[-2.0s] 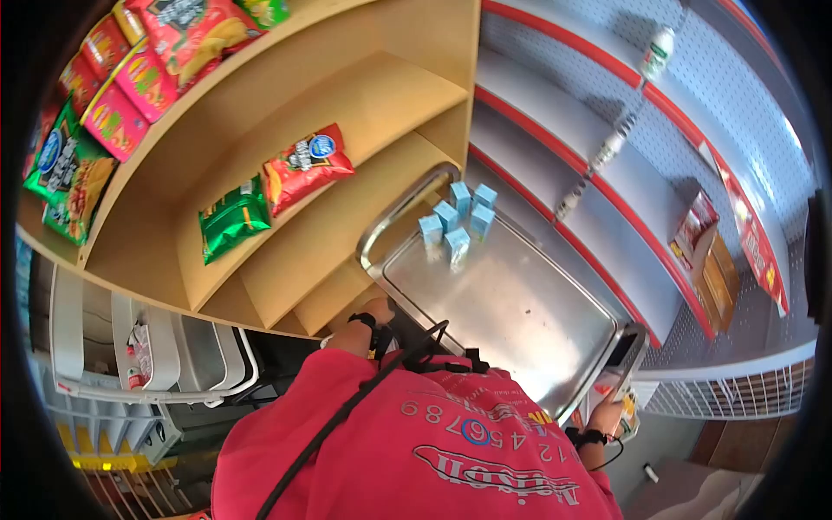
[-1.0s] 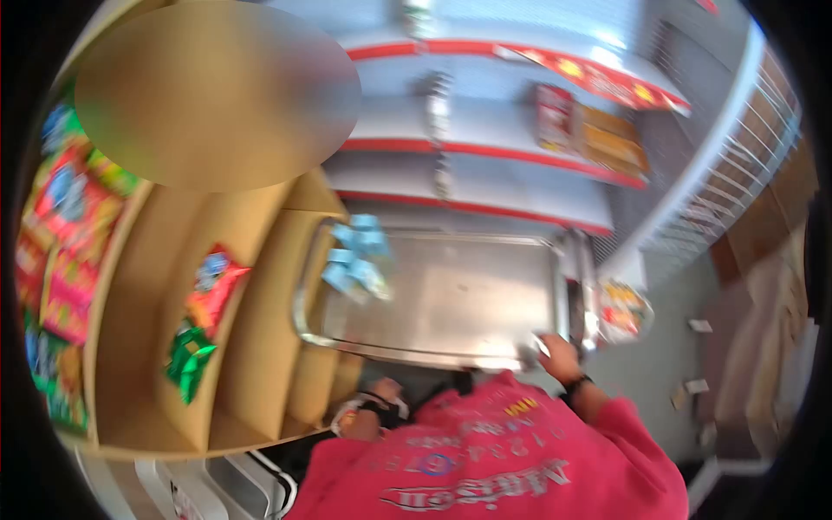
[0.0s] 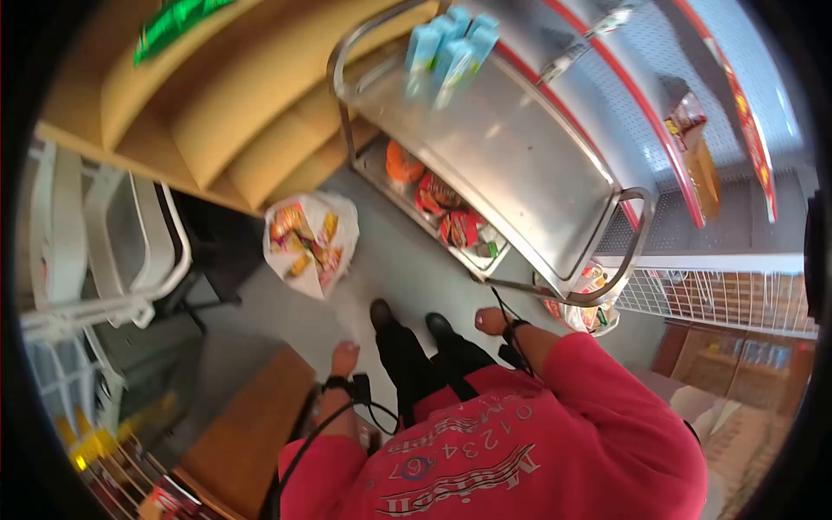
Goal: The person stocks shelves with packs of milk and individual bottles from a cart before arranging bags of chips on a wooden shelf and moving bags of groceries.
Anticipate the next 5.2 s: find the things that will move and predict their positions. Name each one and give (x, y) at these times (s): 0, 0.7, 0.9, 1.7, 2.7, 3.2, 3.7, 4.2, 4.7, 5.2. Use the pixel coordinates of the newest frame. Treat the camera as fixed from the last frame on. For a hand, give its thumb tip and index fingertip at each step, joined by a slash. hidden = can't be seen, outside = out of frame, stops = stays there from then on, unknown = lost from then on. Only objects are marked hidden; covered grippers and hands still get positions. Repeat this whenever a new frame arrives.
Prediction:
green and white milk carton: (487, 250) (487, 234) (490, 234) (349, 331) outside hidden hidden (192, 24) (252, 125) (445, 250)
white and blue milk carton: hidden hidden hidden (307, 312) (125, 65) (74, 104) (69, 119) (127, 57) (213, 152) (300, 230)
left hand: (358, 348)/(354, 346) (386, 363)/(383, 362) (386, 361)/(382, 360) (313, 329)/(301, 317) (77, 90)/(149, 33) (51, 134)/(103, 88) (49, 149)/(96, 104) (107, 78)/(160, 47) (210, 156)/(231, 146) (304, 236)/(315, 232)
right hand: (477, 327)/(481, 325) (480, 241)/(495, 231) (484, 241)/(494, 234) (331, 312)/(324, 295) outside unknown

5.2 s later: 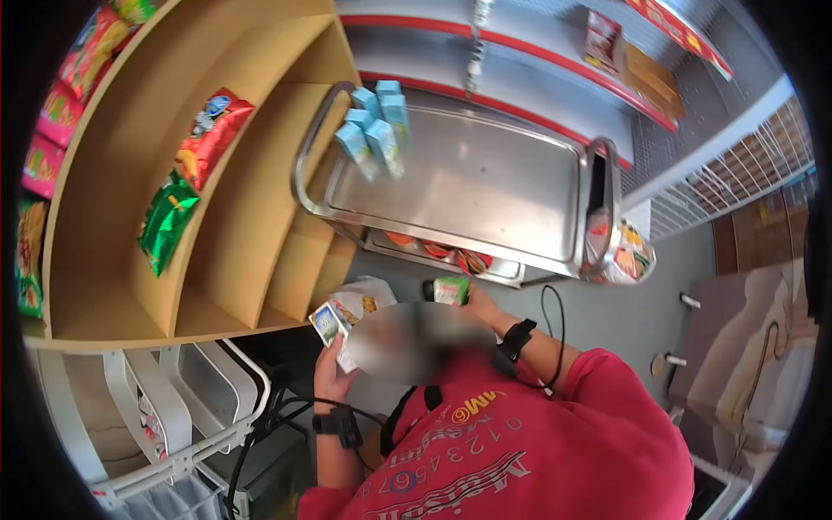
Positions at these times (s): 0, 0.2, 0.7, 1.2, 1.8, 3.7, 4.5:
green and white milk carton: (450, 291) (503, 265) (393, 180) (383, 172) stops
white and blue milk carton: (334, 333) (370, 290) (354, 177) stops
left hand: (338, 336)/(345, 329) (376, 298)/(374, 288) (364, 183)/(354, 176) (371, 282)/(369, 286) (376, 349)/(375, 349) (527, 473)/(521, 471) (556, 426)/(546, 429)
right hand: (447, 310)/(454, 293) (501, 270)/(515, 256) (401, 183)/(410, 168) (433, 231)/(433, 228) (526, 344)/(528, 344) (580, 360)/(576, 357) (640, 353)/(638, 353)

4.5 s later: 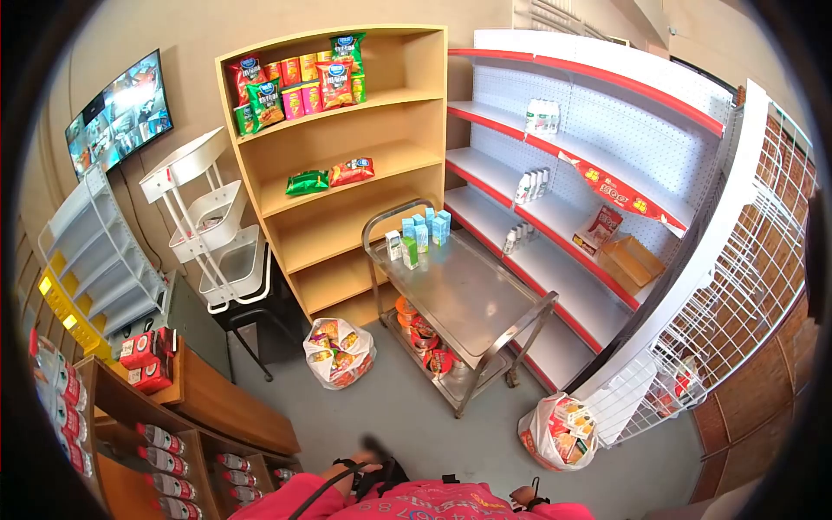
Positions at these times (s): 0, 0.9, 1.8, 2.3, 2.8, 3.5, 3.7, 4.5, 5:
green chip bag: (307, 182) (307, 182) (307, 182) (307, 182) (303, 180) (284, 174) stops
red chip bag: (351, 172) (351, 172) (351, 172) (351, 172) (344, 168) (325, 162) stops
left hand: (380, 467)/(373, 467) (367, 444)/(362, 442) (294, 373)/(290, 376) (292, 236)/(292, 238) (330, 179)/(326, 168) (312, 175)/(306, 163) (309, 181)/(308, 177) (285, 390)/(284, 393) (330, 361)/(329, 364)
right hand: (510, 497)/(511, 499) (498, 474)/(498, 476) (399, 330)/(400, 334) (382, 178)/(383, 177) (354, 173)/(353, 163) (334, 177)/(335, 164) (341, 171)/(342, 160) (351, 193)/(349, 187) (364, 368)/(369, 368)

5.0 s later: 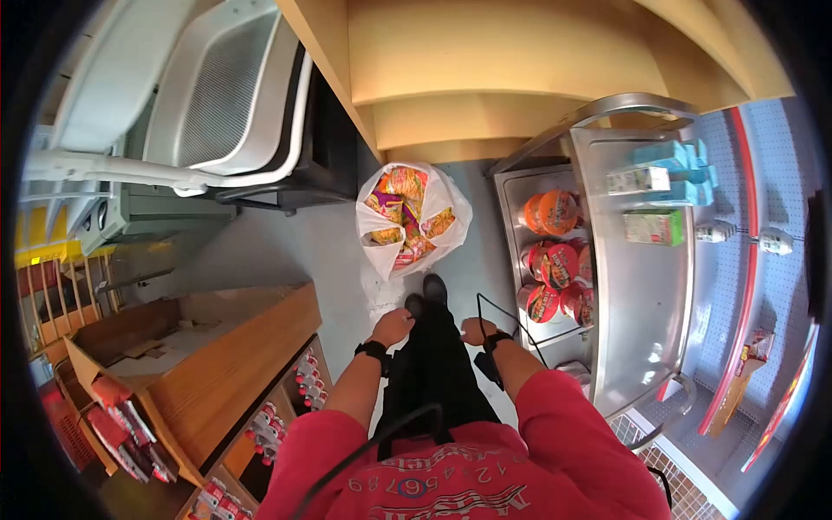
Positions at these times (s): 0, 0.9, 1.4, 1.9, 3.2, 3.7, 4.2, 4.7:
white plastic bag of yellow snack packets: (411, 218) (413, 217) (405, 218) (423, 250) (491, 391) (475, 360) (445, 296) (463, 319)
left hand: (412, 321)/(407, 317) (365, 258)/(342, 239) (355, 258)/(355, 259) (383, 295)/(373, 292) (466, 432)/(466, 416) (443, 412)/(440, 395) (412, 355)/(405, 330) (416, 349)/(412, 328)
right hand: (462, 335)/(465, 329) (470, 223)/(485, 213) (444, 259)/(448, 250) (451, 296)/(463, 286) (505, 437)/(506, 438) (499, 399)/(505, 398) (471, 365)/(475, 357) (481, 380)/(486, 369)

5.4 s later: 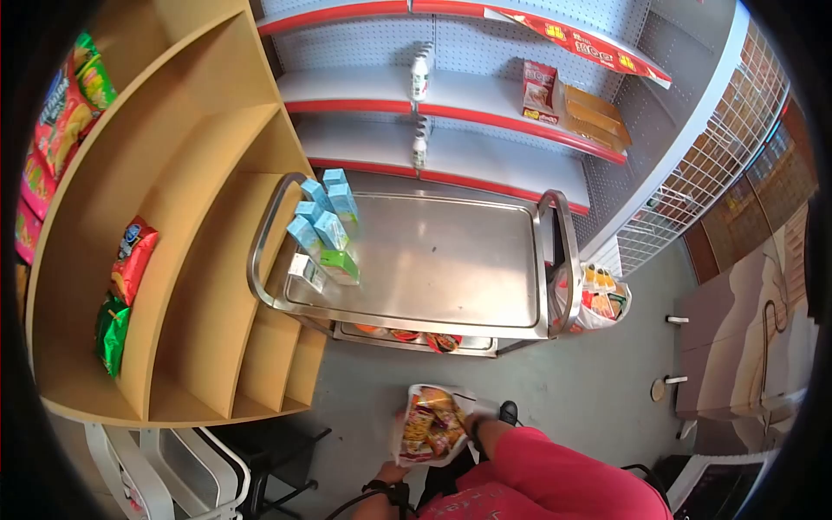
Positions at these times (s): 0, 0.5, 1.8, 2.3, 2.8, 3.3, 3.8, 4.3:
white plastic bag of yellow snack packets: (433, 425) (379, 428) (386, 430) stops
left hand: (410, 472)/(403, 470) (388, 487)/(384, 482) (465, 417)/(458, 419) (619, 368)/(616, 361) (561, 409)/(551, 409) (537, 470)/(526, 473) (543, 460)/(534, 461) (562, 433)/(553, 433)
right hand: (462, 427)/(467, 425) (410, 442)/(414, 439) (546, 406)/(544, 403) (636, 328)/(636, 331) (623, 355)/(623, 358) (597, 387)/(597, 386) (615, 395)/(613, 392) (638, 394)/(634, 393)

